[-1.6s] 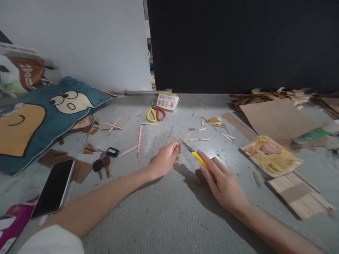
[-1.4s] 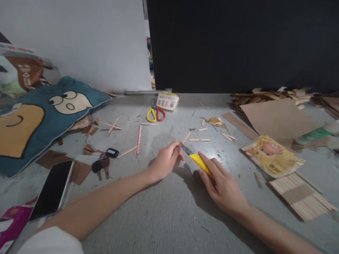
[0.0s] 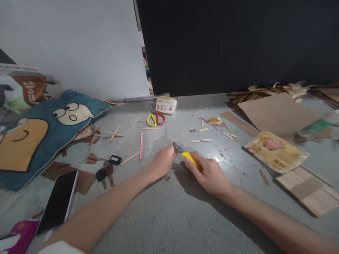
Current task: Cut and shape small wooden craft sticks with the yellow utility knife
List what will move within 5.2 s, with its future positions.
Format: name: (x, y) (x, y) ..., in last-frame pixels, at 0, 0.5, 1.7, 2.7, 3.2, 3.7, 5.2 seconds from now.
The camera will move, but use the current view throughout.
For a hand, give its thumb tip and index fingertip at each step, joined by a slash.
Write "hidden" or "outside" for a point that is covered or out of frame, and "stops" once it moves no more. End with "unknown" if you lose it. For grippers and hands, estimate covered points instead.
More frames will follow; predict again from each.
right hand: (186, 160)/(187, 163) (186, 159)/(187, 163) (187, 158)/(187, 161) (188, 157)/(190, 166) (188, 158)/(192, 168) stops

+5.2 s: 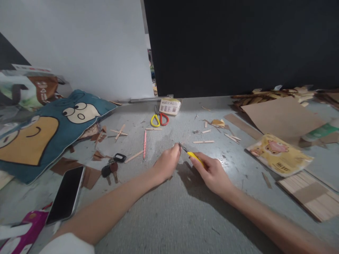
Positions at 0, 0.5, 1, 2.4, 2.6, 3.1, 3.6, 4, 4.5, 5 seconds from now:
yellow utility knife: (194, 157) (196, 158) (194, 159) (194, 159) (195, 159) (202, 151) (200, 154) (201, 150) (200, 149) (198, 152)
wooden craft stick: (179, 144) (178, 138) (182, 142) (178, 138) (181, 139) (182, 141) (180, 145) (185, 155) (185, 154) (180, 149)
left hand: (180, 149)/(180, 155) (178, 143)/(177, 153) (182, 148)/(179, 157) (180, 142)/(179, 152) (182, 144)/(178, 156) (183, 145)/(187, 152) (183, 147)/(188, 147) (190, 158)/(192, 163) (193, 156)/(191, 163) (184, 148)/(178, 159)
right hand: (191, 158)/(195, 168) (193, 160)/(193, 166) (192, 162)/(191, 167) (191, 161)/(193, 167) (192, 161)/(193, 168) (202, 150)/(194, 156) (194, 156)/(196, 151) (193, 151)/(195, 156) (193, 152)/(196, 159) (195, 155)/(196, 153)

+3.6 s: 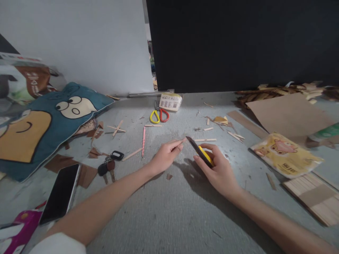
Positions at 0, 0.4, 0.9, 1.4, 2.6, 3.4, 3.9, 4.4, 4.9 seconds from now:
wooden craft stick: (181, 143) (185, 154) (186, 153) (180, 147) (172, 137) (190, 146) stops
left hand: (184, 145)/(188, 145) (191, 156)/(193, 162) (194, 155)/(191, 162) (185, 146)/(178, 158) (181, 139)/(175, 146) (189, 150)/(184, 155) stops
right hand: (195, 155)/(197, 149) (194, 150)/(195, 155) (194, 151)/(197, 158) (197, 154)/(197, 151) (201, 155)/(196, 145) (201, 155)/(196, 154) stops

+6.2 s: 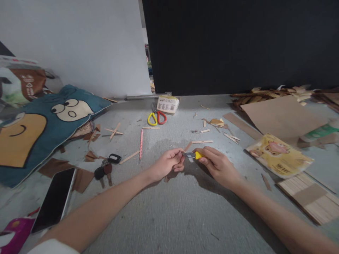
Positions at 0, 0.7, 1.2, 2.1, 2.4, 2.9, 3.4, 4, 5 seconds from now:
left hand: (188, 155)/(182, 160) (186, 162)/(182, 163) (185, 164)/(183, 163) (186, 164)/(184, 164) (186, 164)/(182, 163) stops

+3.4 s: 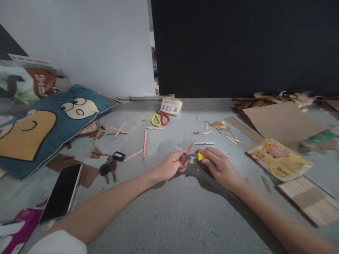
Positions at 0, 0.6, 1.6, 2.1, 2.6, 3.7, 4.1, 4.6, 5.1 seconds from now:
yellow utility knife: (202, 157) (201, 158) (202, 158) (202, 157) (202, 158) (202, 156) (202, 156) (198, 158) (195, 160)
wooden craft stick: (189, 150) (188, 151) (189, 151) (187, 150) (189, 151) (188, 149) (184, 145) (171, 141) (172, 142)
left hand: (188, 165)/(186, 164) (188, 165)/(187, 164) (188, 165)/(186, 165) (187, 166)/(185, 164) (187, 167)/(186, 165) (188, 164)/(185, 164) (184, 147)/(186, 157) (176, 143)/(176, 139) (176, 143)/(174, 144)
right hand: (202, 158)/(194, 156) (201, 158)/(194, 156) (202, 158)/(193, 155) (202, 158)/(194, 155) (202, 159)/(194, 155) (202, 157)/(195, 155) (203, 157)/(198, 157) (199, 159)/(196, 160) (209, 143)/(206, 140)

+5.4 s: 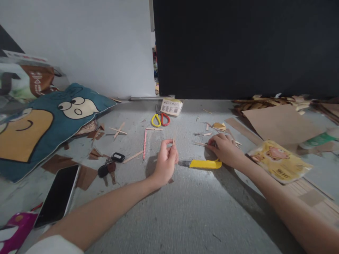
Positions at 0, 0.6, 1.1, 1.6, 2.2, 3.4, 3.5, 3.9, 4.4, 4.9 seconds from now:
wooden craft stick: (173, 143) (182, 143) (181, 143) (178, 141) (183, 144) (177, 141) (179, 142) (182, 143) (184, 144) (185, 149)
wooden craft stick: (201, 145) (192, 149) (191, 147) (190, 143) (188, 148) (185, 147) (186, 147) (188, 150) (189, 151) (191, 151)
left hand: (178, 144)/(175, 146) (183, 150)/(182, 145) (182, 150)/(181, 143) (180, 145)/(179, 143) (184, 150)/(183, 149) (179, 147)/(177, 150) (180, 147)/(178, 149) (182, 151)/(183, 146) (184, 154)/(184, 148) (183, 154)/(189, 149)
right hand: (206, 143)/(209, 147) (194, 148)/(195, 151) (196, 145)/(196, 149) (200, 144)/(199, 146) (196, 152)/(193, 153) (198, 155)/(190, 152) (198, 155)/(191, 152) (191, 153)/(192, 162) (190, 154)/(193, 167) (190, 152)/(200, 167)

